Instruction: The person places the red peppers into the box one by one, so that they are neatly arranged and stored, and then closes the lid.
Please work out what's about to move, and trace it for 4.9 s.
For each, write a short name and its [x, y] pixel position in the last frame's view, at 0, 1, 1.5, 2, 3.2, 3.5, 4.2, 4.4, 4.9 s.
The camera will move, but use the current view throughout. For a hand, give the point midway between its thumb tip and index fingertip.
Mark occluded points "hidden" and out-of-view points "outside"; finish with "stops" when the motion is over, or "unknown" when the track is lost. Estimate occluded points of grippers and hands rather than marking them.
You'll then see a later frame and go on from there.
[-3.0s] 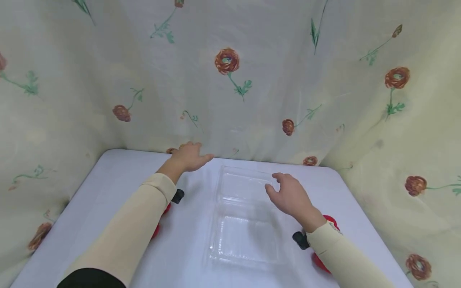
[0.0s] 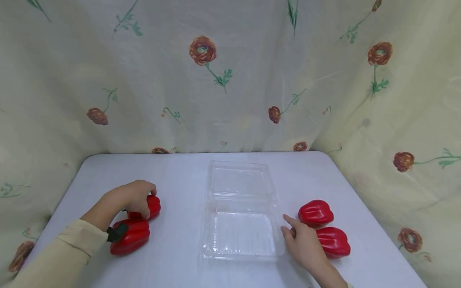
red bell pepper: [146, 207] [186, 187] [206, 187] [218, 194] [231, 213] [231, 215] [229, 214] stops
left hand: [162, 204] [198, 186] [216, 185] [228, 192] [242, 211] [242, 212] [240, 210] [238, 207] [221, 197]

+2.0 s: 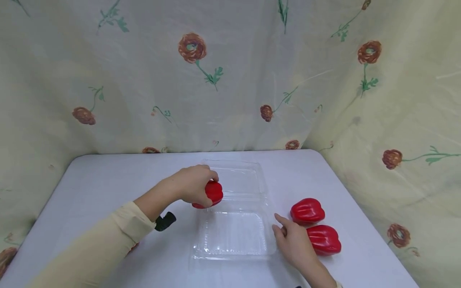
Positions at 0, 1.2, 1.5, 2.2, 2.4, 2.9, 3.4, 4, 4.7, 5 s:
red bell pepper: [209, 194] [223, 213] [223, 215] [222, 214] [221, 214] stops
red bell pepper: [133, 248] [133, 248] [133, 248] [133, 248] [133, 248] [133, 248] [133, 248] [133, 248] [113, 234] [114, 234]
left hand: [220, 192] [234, 210] [234, 212] [232, 210] [230, 206] [212, 197] [181, 199] [148, 211] [136, 231] [136, 232]

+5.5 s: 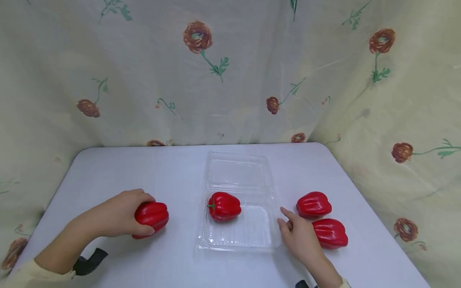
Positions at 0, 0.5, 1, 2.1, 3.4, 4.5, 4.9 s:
red bell pepper: [150, 218] [184, 207] [205, 208] [233, 228] [230, 233] [227, 232] [222, 230]
left hand: [164, 216] [196, 207] [214, 208] [240, 226] [241, 232] [245, 227] [223, 209]

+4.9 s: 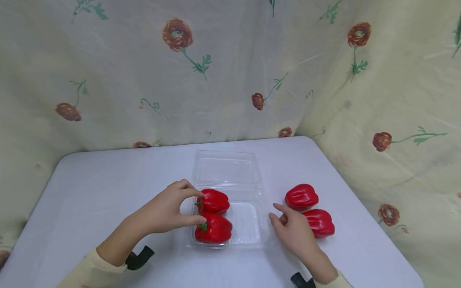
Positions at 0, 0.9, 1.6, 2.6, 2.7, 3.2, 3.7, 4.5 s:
red bell pepper: [318, 223] [318, 223] [314, 224] [304, 208] [301, 206] [279, 200] [258, 201] [247, 205]
left hand: [211, 206] [200, 219] [201, 224] stops
right hand: [274, 206] [309, 212] [310, 221] [303, 206] [300, 204] [278, 198] [259, 200] [248, 203]

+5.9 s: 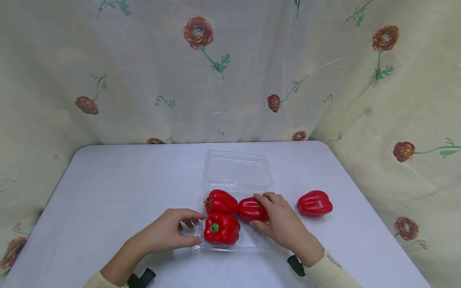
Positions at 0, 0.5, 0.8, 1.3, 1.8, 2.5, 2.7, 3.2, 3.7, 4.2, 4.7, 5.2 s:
red bell pepper: [314, 204] [314, 204] [314, 204] [314, 204] [314, 204] [317, 205] [317, 205] [317, 204] [316, 203] [314, 202] [297, 205] [276, 222]
right hand: [257, 207] [269, 199] [280, 198] [291, 196] [299, 198] [306, 202] [306, 202] [310, 202] [311, 201] [309, 200] [293, 203] [273, 218]

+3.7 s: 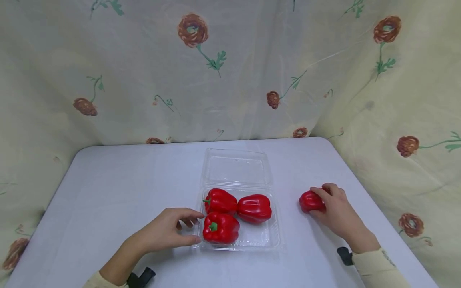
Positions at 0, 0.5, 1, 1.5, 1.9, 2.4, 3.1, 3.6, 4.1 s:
red bell pepper: [315, 201] [313, 200] [294, 203] [274, 221] [260, 230] [255, 229] stops
right hand: [312, 198] [310, 197] [292, 201] [272, 216] [260, 225] [251, 226] stops

